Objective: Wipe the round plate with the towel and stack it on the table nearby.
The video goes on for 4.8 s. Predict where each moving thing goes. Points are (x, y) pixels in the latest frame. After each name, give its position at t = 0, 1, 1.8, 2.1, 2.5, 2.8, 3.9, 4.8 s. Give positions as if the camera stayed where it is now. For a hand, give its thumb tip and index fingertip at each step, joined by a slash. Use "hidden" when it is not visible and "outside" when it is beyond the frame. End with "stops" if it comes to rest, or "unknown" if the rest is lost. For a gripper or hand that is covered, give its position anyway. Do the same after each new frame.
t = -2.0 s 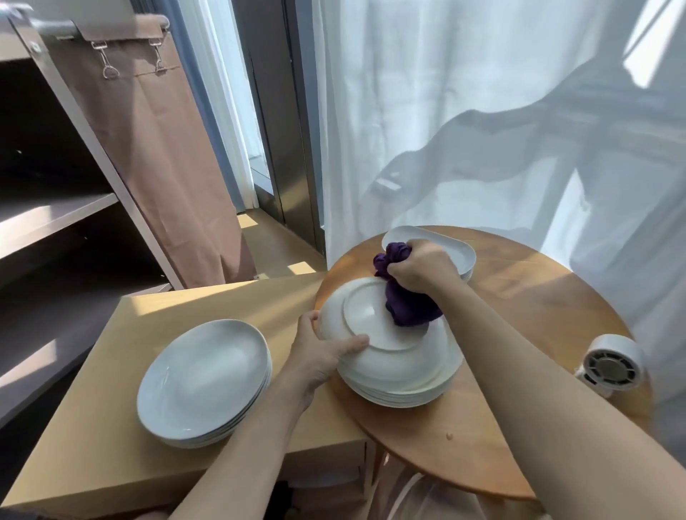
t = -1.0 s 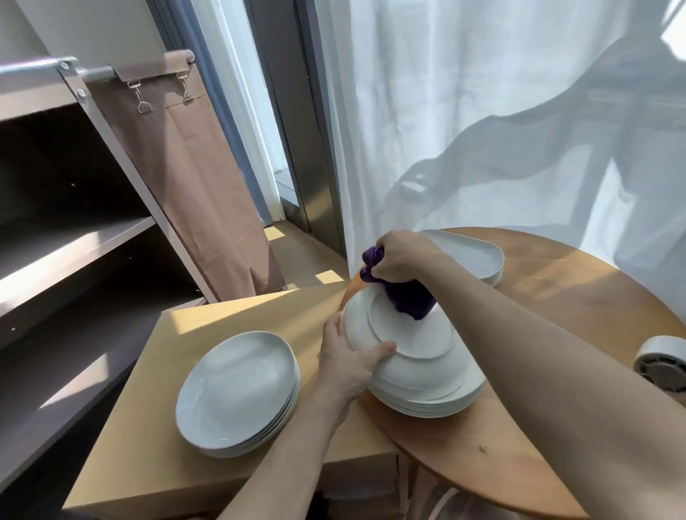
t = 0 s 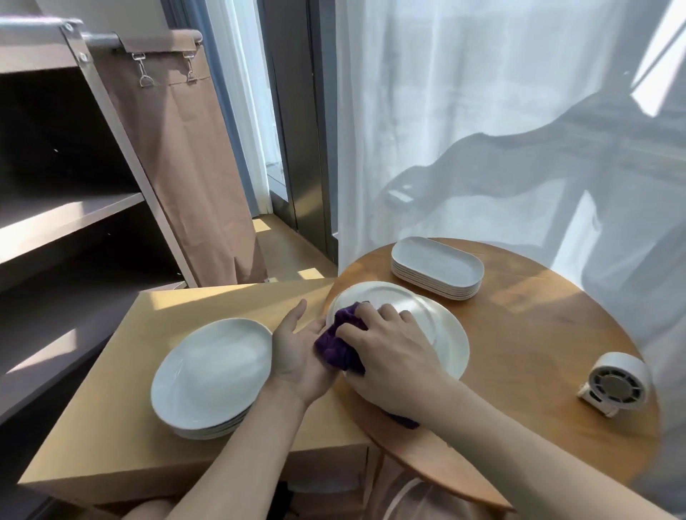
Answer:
purple towel: (345, 343) (358, 365) (439, 372) (406, 368) (392, 328) (423, 335) (400, 383) (371, 395)
round white plate: (384, 335) (383, 335) (383, 337) (381, 338) (384, 340) (388, 337) (373, 319) (273, 341)
left hand: (311, 300)/(347, 306) (315, 303)/(355, 309) (356, 335)/(345, 321) (354, 340)/(348, 331) (353, 343)/(345, 331) (352, 342)/(338, 330) (351, 323)/(335, 302) (248, 408)/(271, 367)
right hand: (337, 363)/(335, 330) (334, 332)/(344, 314) (414, 338)/(416, 333) (377, 331)/(389, 330) (379, 296)/(385, 288) (413, 307)/(416, 302) (385, 375)/(397, 350) (357, 395)/(365, 364)

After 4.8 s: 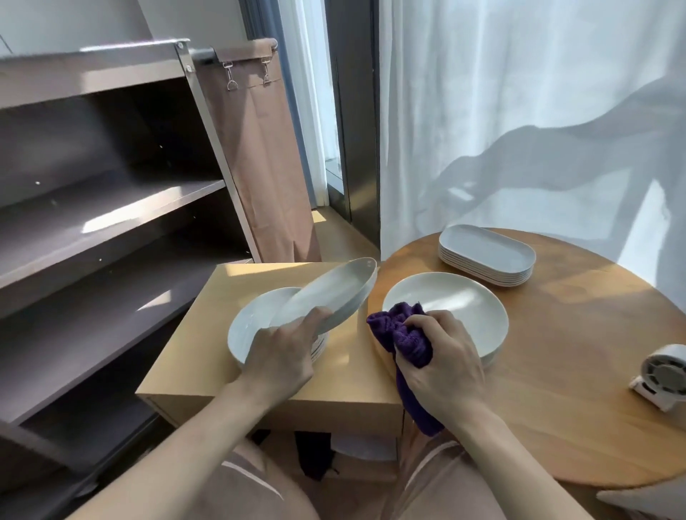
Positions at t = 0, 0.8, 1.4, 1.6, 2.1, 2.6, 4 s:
purple towel: (409, 352) (404, 359) (469, 352) (465, 351) (461, 362) (430, 352) (434, 348)
round white plate: (327, 299) (279, 324) stops
left hand: (305, 351)/(325, 316) (273, 360)/(290, 348) (317, 357)/(301, 339) (390, 325)/(371, 303) (408, 342)/(385, 301) (408, 333)/(387, 297) (406, 335)/(384, 298)
right hand: (397, 350)/(406, 325) (394, 357)/(400, 331) (458, 318)/(473, 301) (460, 332)/(466, 299) (454, 334)/(448, 322) (411, 320)/(411, 319) (412, 330)/(409, 312)

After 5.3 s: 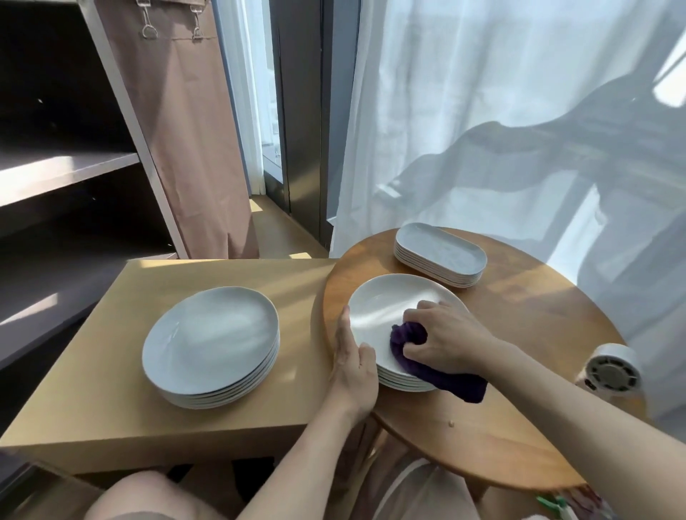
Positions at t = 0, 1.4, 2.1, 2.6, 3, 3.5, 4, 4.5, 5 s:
purple towel: (427, 362) (430, 322) (376, 340) (372, 305) (412, 299) (412, 334) (370, 317) (378, 306) (420, 334)
left hand: (361, 342)/(347, 305) (357, 334)/(348, 304) (354, 327)/(346, 302) (353, 329)/(348, 300) (352, 334)/(347, 306) (355, 334)/(348, 304) (350, 329)/(348, 302) (353, 334)/(349, 303) (357, 337)/(350, 305)
right hand: (404, 344)/(408, 337) (417, 308)/(424, 292) (361, 316)/(370, 310) (362, 288)/(375, 278) (404, 288)/(414, 277) (397, 315)/(411, 305) (358, 302)/(371, 290) (371, 293)/(385, 282) (407, 316)/(418, 303)

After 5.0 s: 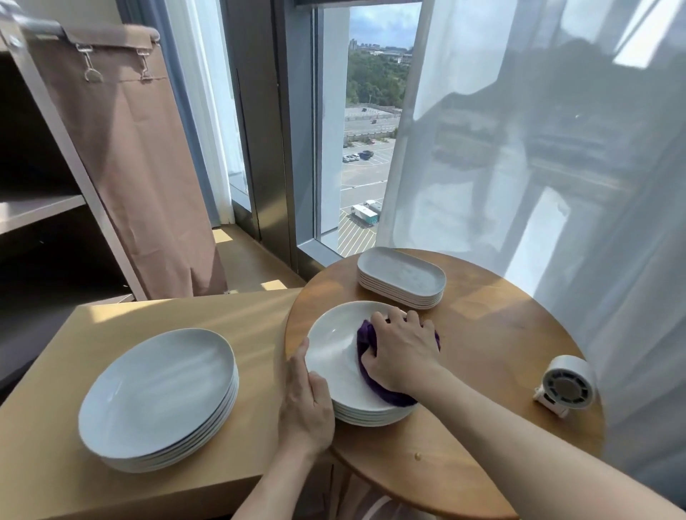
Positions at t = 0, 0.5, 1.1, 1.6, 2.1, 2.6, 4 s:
purple towel: (379, 362) (373, 389) (388, 382) (396, 378) (399, 375) (400, 373) (426, 348)
round white plate: (364, 356) (364, 356) (364, 356) (364, 356) (363, 354) (362, 354) (341, 347)
left hand: (312, 373)/(307, 339) (314, 369)/(309, 335) (312, 365)/(304, 333) (318, 362)/(307, 335) (311, 363)/(301, 342) (306, 355)/(307, 346) (278, 367)/(287, 367)
right hand: (365, 346)/(377, 330) (364, 365)/(369, 347) (382, 354)/(387, 340) (393, 351)/(394, 333) (396, 347)/(399, 331) (398, 345)/(400, 328) (438, 327)/(433, 321)

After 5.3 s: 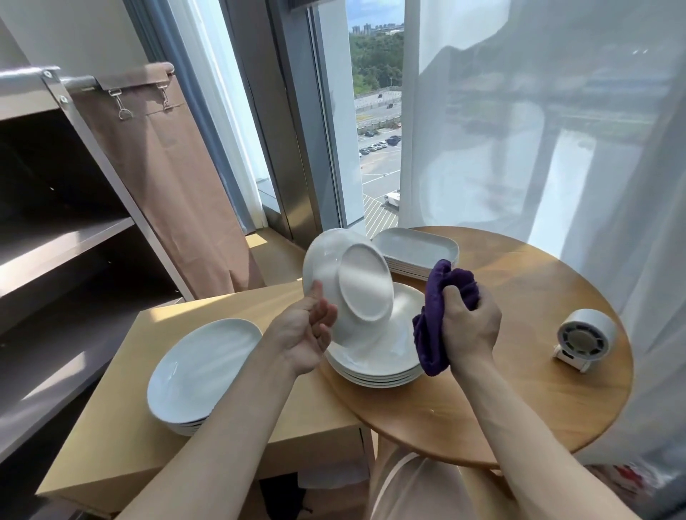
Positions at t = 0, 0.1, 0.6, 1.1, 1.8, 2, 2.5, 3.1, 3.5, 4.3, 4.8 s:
purple towel: (439, 313) (434, 316) (412, 328) (387, 349) (372, 356) (352, 359) (377, 308) (374, 355) (336, 345) (382, 300) (378, 355)
round white plate: (348, 287) (342, 292) (334, 310) (341, 322) (335, 324) (333, 325) (346, 323) (343, 323) (338, 325) (352, 315) (341, 322)
left hand: (326, 280)/(326, 294) (319, 283)/(319, 299) (303, 310)/(303, 331) (321, 334)/(330, 336) (309, 322)/(339, 317) (301, 322)/(343, 317) (338, 337)/(347, 335) (322, 324)/(343, 323) (293, 318)/(336, 313) (360, 338)/(357, 334) (361, 350)/(357, 333)
right hand: (449, 290)/(445, 294) (443, 293)/(440, 295) (413, 301)/(412, 296) (381, 322)/(384, 311) (359, 335)/(369, 313) (330, 341)/(335, 321) (361, 286)/(370, 283) (363, 342)/(373, 318) (299, 325)/(306, 306) (359, 272)/(372, 271) (357, 335)/(363, 316)

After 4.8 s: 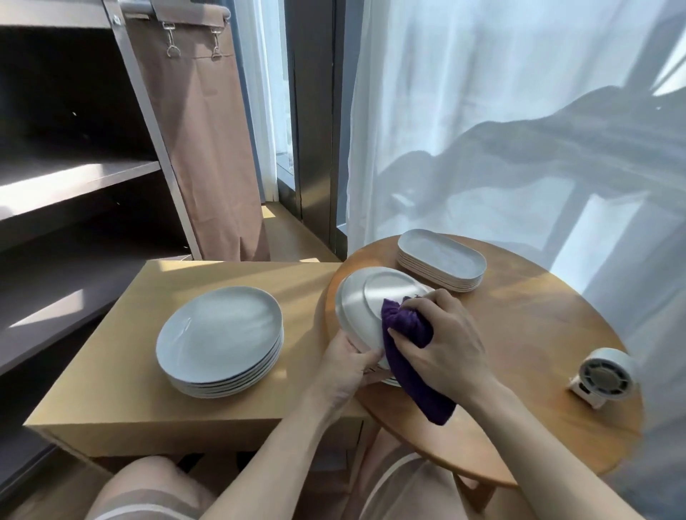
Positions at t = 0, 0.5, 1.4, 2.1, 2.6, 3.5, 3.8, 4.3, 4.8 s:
purple towel: (412, 354) (353, 309) (430, 323) (378, 344) (456, 313) (377, 296) (407, 332) (420, 323) (421, 336)
round white plate: (388, 314) (380, 321) (393, 319) (388, 321) (384, 323) (383, 323) (388, 318) (393, 299) (315, 266)
left hand: (392, 346)/(389, 327) (383, 352)/(376, 328) (386, 348)/(379, 328) (357, 311)/(383, 315) (348, 331)/(357, 336) (358, 316)/(373, 333) (360, 316)/(366, 325) (385, 312)/(390, 308) (296, 284)/(294, 264)
right hand: (394, 331)/(401, 312) (329, 277)/(332, 271) (426, 298)/(441, 303) (374, 368)/(387, 306) (445, 319)/(467, 287) (371, 302)/(378, 265) (404, 346)/(413, 306) (412, 334)/(429, 295) (411, 345)/(435, 298)

